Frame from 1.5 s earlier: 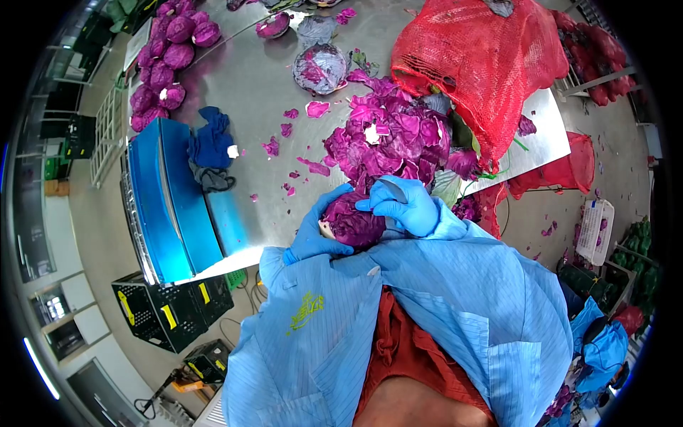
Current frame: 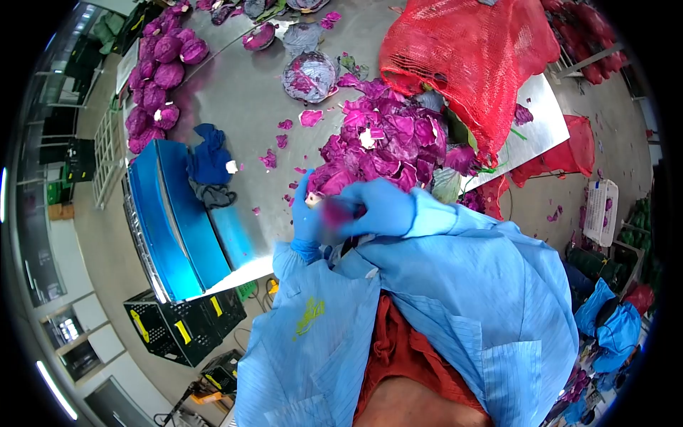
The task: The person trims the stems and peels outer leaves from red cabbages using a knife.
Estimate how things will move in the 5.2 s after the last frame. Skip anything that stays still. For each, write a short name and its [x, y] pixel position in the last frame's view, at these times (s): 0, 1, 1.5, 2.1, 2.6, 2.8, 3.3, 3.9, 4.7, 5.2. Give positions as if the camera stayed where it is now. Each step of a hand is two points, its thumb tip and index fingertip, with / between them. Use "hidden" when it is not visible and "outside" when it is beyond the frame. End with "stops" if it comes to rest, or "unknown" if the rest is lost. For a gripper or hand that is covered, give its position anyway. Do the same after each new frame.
red cabbage head: [335, 211] [346, 209] [341, 207] [346, 211] [354, 216] [356, 215] [344, 202] [349, 211] [334, 198] [333, 183]
curved knife with wooden handle: hidden hidden hidden hidden hidden [372, 207] [365, 204] [366, 199] [376, 163] [371, 164]
left hand: [337, 200]/[314, 172] [363, 226]/[333, 178] [357, 227]/[329, 180] [359, 233]/[334, 185] [358, 235]/[346, 190] [358, 232]/[349, 191] [360, 222]/[329, 180] [352, 233]/[343, 186] [309, 198]/[322, 182] [313, 192]/[314, 153]
right hand: [344, 235]/[346, 212] [356, 212]/[352, 203] [352, 210]/[333, 181] [357, 213]/[346, 186] [360, 207]/[354, 194] [362, 202]/[347, 187] [358, 199]/[359, 187] [361, 191]/[359, 178] [351, 175]/[343, 161] [351, 153]/[362, 178]

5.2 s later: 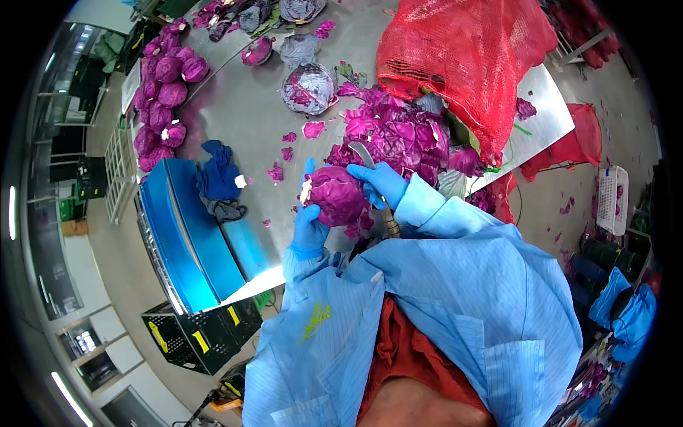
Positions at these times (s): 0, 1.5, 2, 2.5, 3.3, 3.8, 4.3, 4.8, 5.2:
red cabbage head: [335, 196] [342, 205] [338, 212] [338, 217] [349, 228] [346, 229] [336, 220] [330, 220] [345, 229]
curved knife with wooden handle: [372, 174] [375, 194] [403, 160] [372, 208] [375, 165] hidden hidden hidden [366, 198]
left hand: [315, 207]/[316, 167] [326, 195]/[327, 185] [305, 202]/[334, 190] [306, 206]/[336, 195] [355, 217]/[358, 196] [334, 218]/[337, 204] [344, 216]/[332, 193] [333, 215]/[308, 197] [337, 227]/[330, 202]
right hand: [351, 164]/[364, 188] [353, 208]/[359, 195] [376, 173]/[384, 129] [365, 215]/[346, 190] [363, 172]/[351, 168] [381, 129]/[387, 97] [347, 210]/[344, 199] [350, 228]/[343, 214] [354, 218]/[333, 183]

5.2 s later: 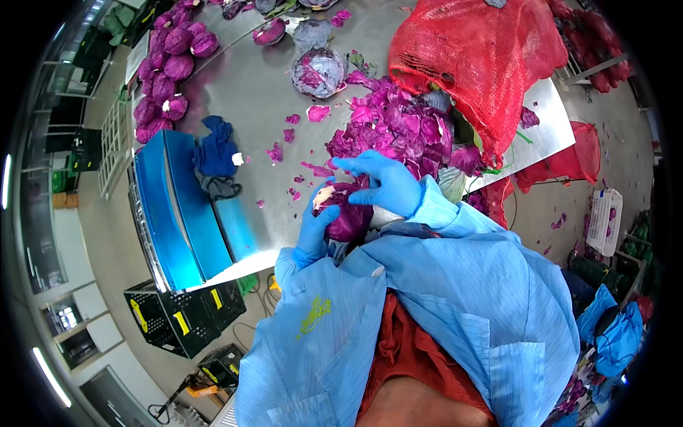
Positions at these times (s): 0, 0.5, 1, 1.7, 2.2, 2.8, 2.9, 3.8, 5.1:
red cabbage head: [344, 211] [358, 224] [361, 224] [361, 220] [367, 221] [369, 221] [369, 222] [370, 215] [346, 213]
curved knife with wooden handle: [369, 180] hidden hidden [387, 186] [383, 186] [384, 192] [383, 191] [412, 161] [370, 207]
left hand: [337, 208]/[330, 184] [353, 230]/[353, 196] [360, 232]/[357, 196] [356, 232]/[356, 196] [367, 228]/[361, 190] [350, 199]/[372, 191] [355, 199]/[376, 195] [356, 189]/[376, 190] [350, 224]/[333, 181]
right hand: [356, 199]/[338, 161] [356, 212]/[348, 200] [363, 211]/[344, 192] [366, 209]/[355, 184] [360, 205]/[362, 184] [363, 199]/[369, 194] [362, 203]/[370, 193] [391, 157]/[385, 157] [381, 210]/[354, 168]

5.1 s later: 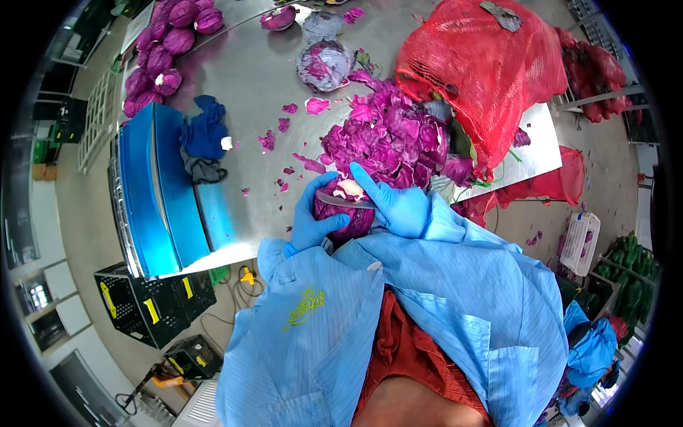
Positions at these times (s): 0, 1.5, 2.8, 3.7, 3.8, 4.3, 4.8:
red cabbage head: [344, 209] [352, 212] [354, 217] [343, 198] [343, 199] [335, 195] [337, 198]
curved knife with wooden handle: [368, 206] [377, 211] [411, 162] [369, 185] [375, 165] [365, 184] [370, 191]
left hand: [348, 221]/[332, 176] [362, 239]/[340, 182] [362, 243]/[343, 188] [360, 213]/[327, 174] [360, 214]/[327, 174] [356, 205]/[313, 170] [363, 209]/[315, 172]
right hand: [378, 210]/[359, 164] [382, 209]/[367, 171] [402, 174]/[392, 152] [353, 200]/[350, 166] [358, 179]/[359, 163] [365, 194]/[375, 192] [356, 199]/[377, 196]

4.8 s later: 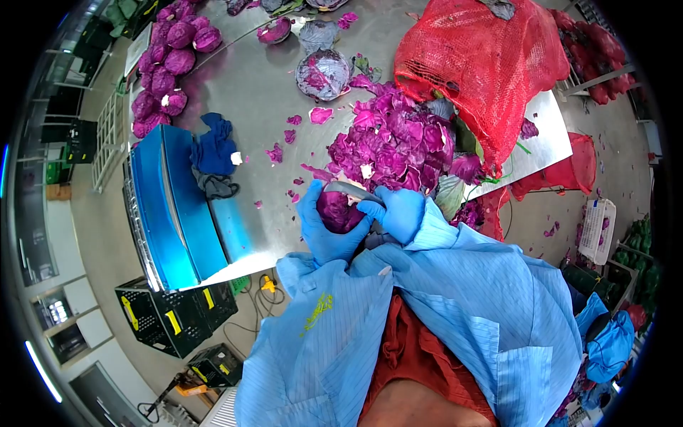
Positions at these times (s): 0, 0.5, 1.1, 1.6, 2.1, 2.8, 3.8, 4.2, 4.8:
red cabbage head: [341, 208] [347, 214] [353, 216] [348, 214] [352, 215] [341, 209] [338, 190] [339, 182] [334, 182]
curved knife with wooden handle: [375, 199] [377, 203] [380, 208] [381, 209] [365, 190] [395, 147] [377, 172] [377, 169] [380, 166]
left hand: [368, 217]/[318, 185] [373, 222]/[324, 188] [378, 225]/[331, 190] [372, 224]/[325, 191] [373, 227]/[331, 194] [317, 205]/[327, 187] [303, 183]/[331, 171] [303, 180]/[326, 165] [299, 181]/[334, 166]
right hand: [360, 208]/[383, 202] [362, 212]/[384, 208] [367, 216]/[387, 213] [370, 217]/[384, 217] [353, 207]/[371, 190] [393, 146]/[384, 168] [362, 179]/[356, 161] [367, 167]/[360, 181] [367, 174]/[358, 162]

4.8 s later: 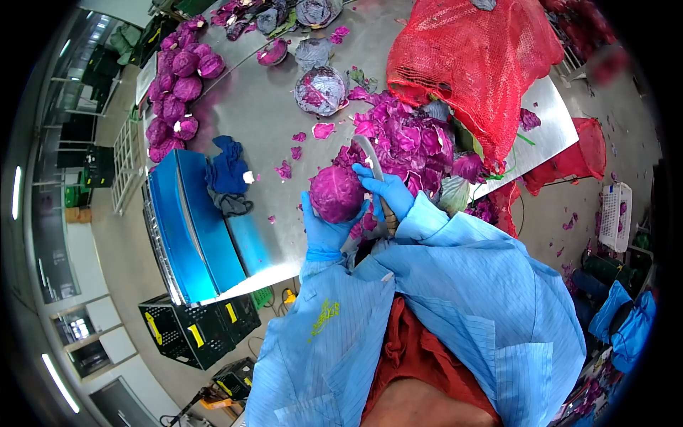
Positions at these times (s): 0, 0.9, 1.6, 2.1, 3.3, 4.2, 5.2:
red cabbage head: [336, 193] [334, 195] [337, 182] [347, 176] [348, 200] [364, 199] [346, 203]
curved knife with wooden handle: [378, 174] [382, 152] [379, 170] [382, 171] [379, 178] [401, 200] [372, 201]
left hand: [302, 194]/[335, 177] [308, 193]/[332, 175] [305, 182]/[335, 165] [315, 188]/[332, 169] [313, 203]/[343, 180] [360, 232]/[328, 172] [357, 202]/[321, 189]
right hand: [365, 182]/[357, 172] [383, 146]/[378, 182] [357, 178]/[361, 163] [368, 177]/[367, 181] [368, 179]/[378, 197] [383, 167]/[361, 186] [372, 210]/[366, 202]

